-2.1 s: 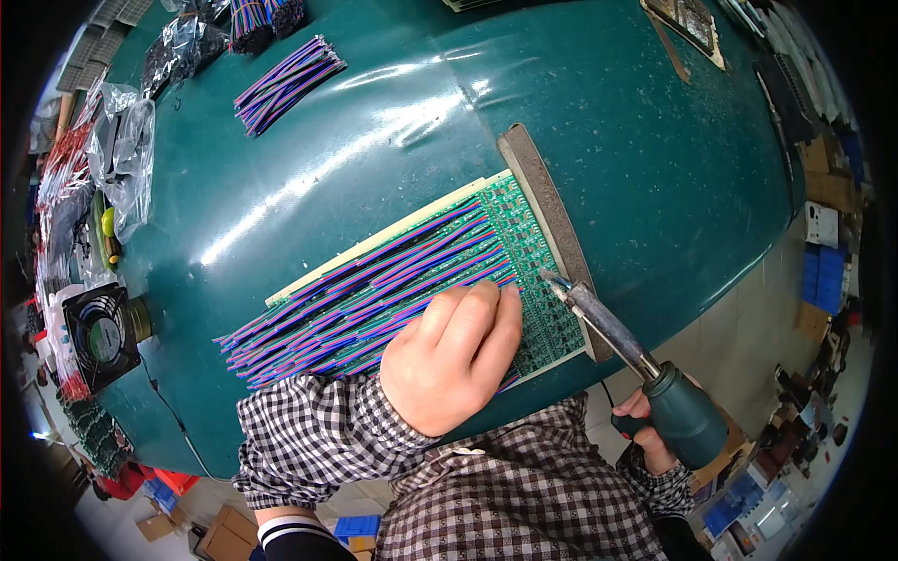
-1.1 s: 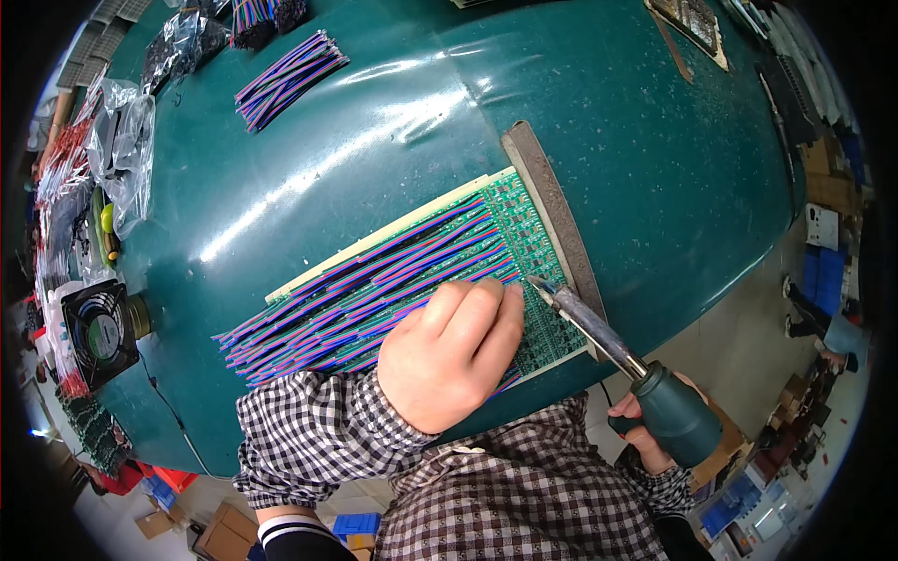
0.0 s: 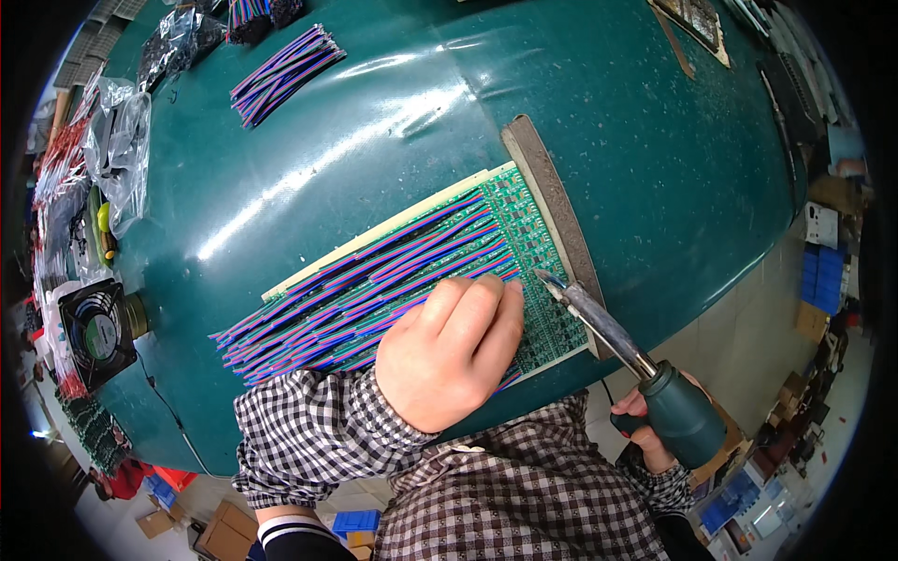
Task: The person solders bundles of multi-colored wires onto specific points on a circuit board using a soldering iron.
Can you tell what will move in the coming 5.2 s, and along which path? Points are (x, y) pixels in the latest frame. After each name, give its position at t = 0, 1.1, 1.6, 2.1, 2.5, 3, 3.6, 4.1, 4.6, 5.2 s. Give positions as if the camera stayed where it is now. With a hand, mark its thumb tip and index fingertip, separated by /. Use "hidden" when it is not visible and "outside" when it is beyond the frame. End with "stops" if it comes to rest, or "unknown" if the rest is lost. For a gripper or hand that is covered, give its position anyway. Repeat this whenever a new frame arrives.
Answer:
green soldering gun: (665, 391) (658, 392) (663, 394) (662, 394) (657, 391) (795, 129) (757, 273) (692, 394) (664, 391) (658, 390)
left hand: (495, 328)/(513, 285) (493, 329)/(507, 285) (491, 330)/(508, 285) (494, 329)/(508, 285) (490, 327)/(504, 284) (487, 321)/(516, 287) (551, 306)/(549, 278) (492, 330)/(517, 285) (495, 334)/(514, 288) unknown
right hand: (614, 440)/(624, 400) (608, 443)/(625, 390) (614, 446)/(625, 397) (613, 444)/(623, 402) (609, 441)/(621, 402) (780, 146)/(778, 130) (763, 294)/(743, 255) (653, 440)/(639, 398) (620, 438)/(622, 398) (615, 436)/(621, 394)

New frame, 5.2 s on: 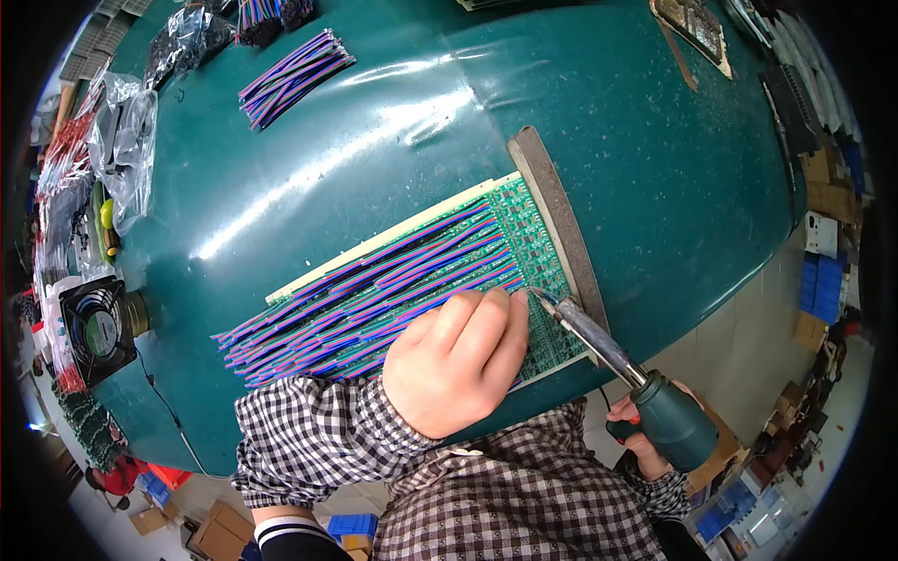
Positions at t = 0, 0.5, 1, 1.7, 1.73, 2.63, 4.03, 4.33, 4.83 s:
green soldering gun: (655, 398) (661, 401) (659, 402) (655, 401) (655, 402) (657, 404) (699, 373) (730, 272) (724, 277)
right hand: (612, 443)/(619, 402) (609, 450)/(616, 410) (613, 450)/(617, 410) (604, 448)/(611, 414) (604, 448)/(611, 414) (613, 451)/(618, 412) (687, 419)/(657, 370) (743, 293)/(696, 266) (735, 295)/(696, 271)

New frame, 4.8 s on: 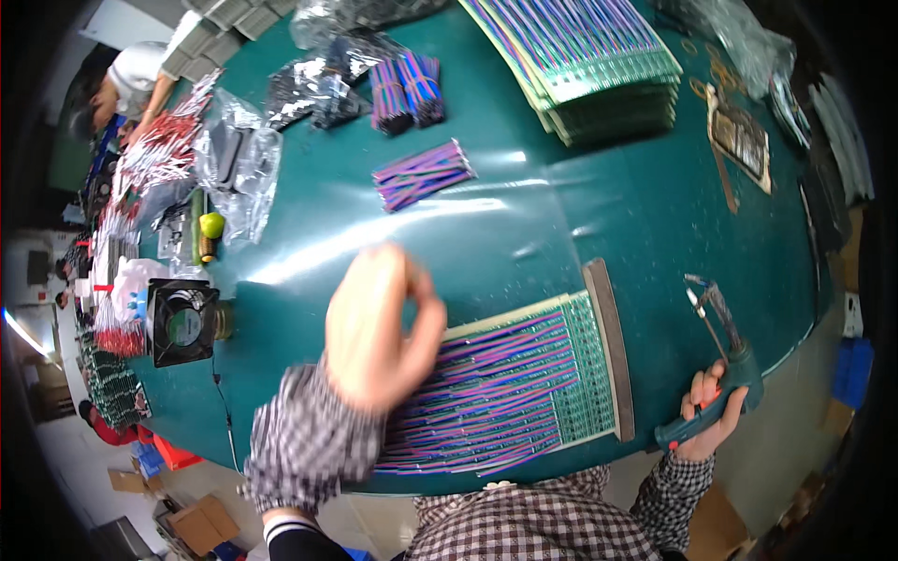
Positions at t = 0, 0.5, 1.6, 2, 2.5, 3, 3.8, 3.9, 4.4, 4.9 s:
green soldering gun: (738, 370) (739, 363) (713, 454) (674, 477) (663, 478) (659, 476) (668, 474) stops
left hand: (427, 296)/(419, 290) (421, 184)/(416, 171) (545, 421)/(573, 387) stops
right hand: (746, 385)/(715, 364) (745, 372)/(716, 355) (695, 493)/(681, 448) (628, 511)/(636, 484) (611, 514)/(641, 470) (610, 510)/(640, 468) (620, 510)/(632, 483) stops

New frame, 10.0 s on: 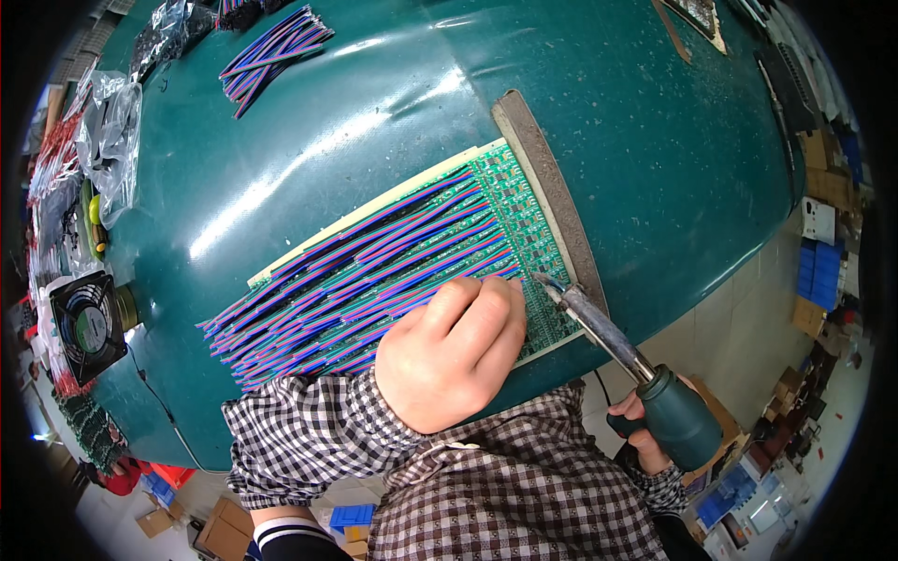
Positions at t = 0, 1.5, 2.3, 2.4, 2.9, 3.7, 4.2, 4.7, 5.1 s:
green soldering gun: (664, 394) (655, 396) (717, 316) (729, 288) (722, 255) (735, 307) (703, 370) (662, 395) (654, 395)
small bunch of multi-colored wires: hidden hidden hidden hidden hidden (533, 309) (502, 285) (508, 284) (512, 284)
left hand: (489, 332)/(513, 290) (488, 335)/(514, 292) (487, 352)/(512, 302) (434, 311)/(459, 270) (293, 77)/(291, 55) (490, 337)/(520, 301) (493, 335)/(519, 291) stops
right hand: (610, 443)/(623, 393) (606, 444)/(625, 389) (721, 359)/(672, 314) (739, 313)/(690, 285) (732, 277)/(692, 254) (741, 345)/(696, 305) (686, 424)/(665, 362) (614, 446)/(624, 400) (607, 444)/(626, 386)

